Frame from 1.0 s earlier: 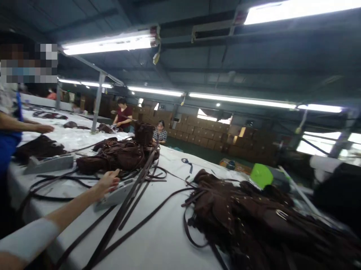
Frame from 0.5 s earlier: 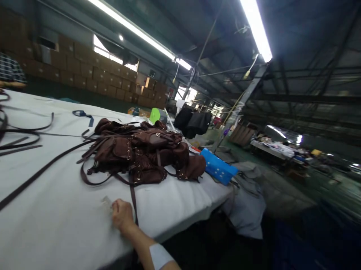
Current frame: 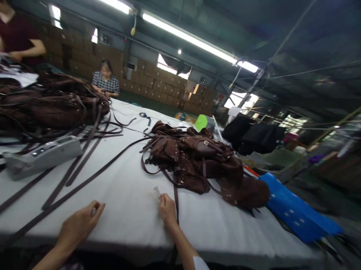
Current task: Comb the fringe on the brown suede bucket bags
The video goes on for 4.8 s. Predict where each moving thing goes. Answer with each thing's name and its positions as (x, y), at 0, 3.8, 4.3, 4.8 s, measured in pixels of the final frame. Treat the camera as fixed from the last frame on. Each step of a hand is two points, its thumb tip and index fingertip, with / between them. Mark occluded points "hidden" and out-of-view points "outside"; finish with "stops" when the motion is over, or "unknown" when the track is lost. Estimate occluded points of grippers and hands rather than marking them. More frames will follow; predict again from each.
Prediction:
smartphone: hidden (281, 223) (290, 233) (301, 246)
right hand: (161, 194)/(159, 200) (279, 223)/(284, 229) unknown

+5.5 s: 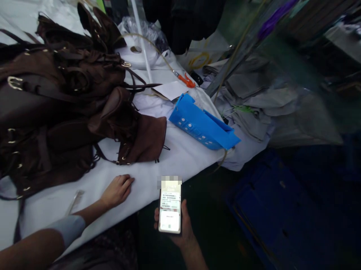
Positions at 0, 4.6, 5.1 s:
left hand: (129, 187)/(134, 181) outside outside

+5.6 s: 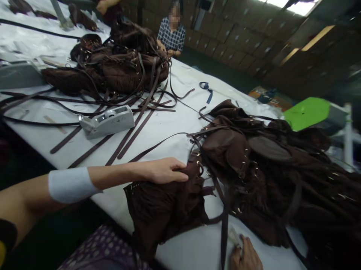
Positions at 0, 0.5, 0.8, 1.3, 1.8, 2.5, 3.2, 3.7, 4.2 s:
small pale comb: hidden outside outside outside (155, 255) (137, 198) (100, 231) (101, 236) (71, 261)
brown suede fringed bucket bag: (165, 204) outside outside (142, 226) (127, 244) (120, 247) stops
left hand: (185, 181)/(182, 185) outside outside (163, 214)/(174, 194) (121, 256)/(135, 229) (134, 199)/(135, 196) (105, 239)/(103, 237) (107, 239)/(108, 238) outside

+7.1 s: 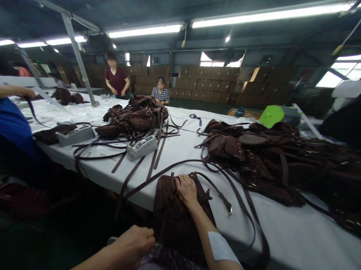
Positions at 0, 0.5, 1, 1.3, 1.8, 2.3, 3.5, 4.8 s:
small pale comb: (145, 238) (135, 234) (170, 182) (159, 210) (156, 234) hidden (124, 199) (158, 231)
brown suede fringed bucket bag: (182, 214) (182, 214) (182, 214) (182, 214) (182, 214) (182, 214) (182, 214) (177, 206)

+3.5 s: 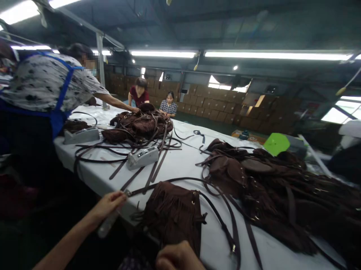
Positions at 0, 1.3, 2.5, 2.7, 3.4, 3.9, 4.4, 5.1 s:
small pale comb: (116, 211) (145, 257) (153, 266) outside (173, 202) (175, 228) outside (151, 266)
brown suede fringed bucket bag: (172, 215) (169, 229) (171, 224) (171, 222) (172, 223) (173, 225) (176, 235) (174, 234)
left hand: (132, 194)/(132, 196) outside outside outside (175, 201)/(175, 205) (178, 227)/(171, 228) outside (160, 256)/(152, 269)

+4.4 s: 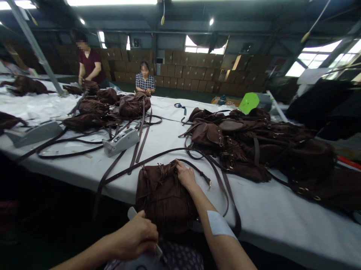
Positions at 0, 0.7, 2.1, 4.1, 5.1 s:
small pale comb: (146, 234) (145, 228) hidden (147, 237) (154, 195)
brown suede fringed bucket bag: (166, 198) (161, 198) (164, 195) (153, 185) (154, 185)
left hand: (156, 244)/(152, 247) (151, 219)/(146, 229) unknown
right hand: (179, 168)/(173, 163) (146, 177)/(149, 169) (158, 170)/(158, 164) (162, 169)/(162, 162) (173, 175)/(171, 167)

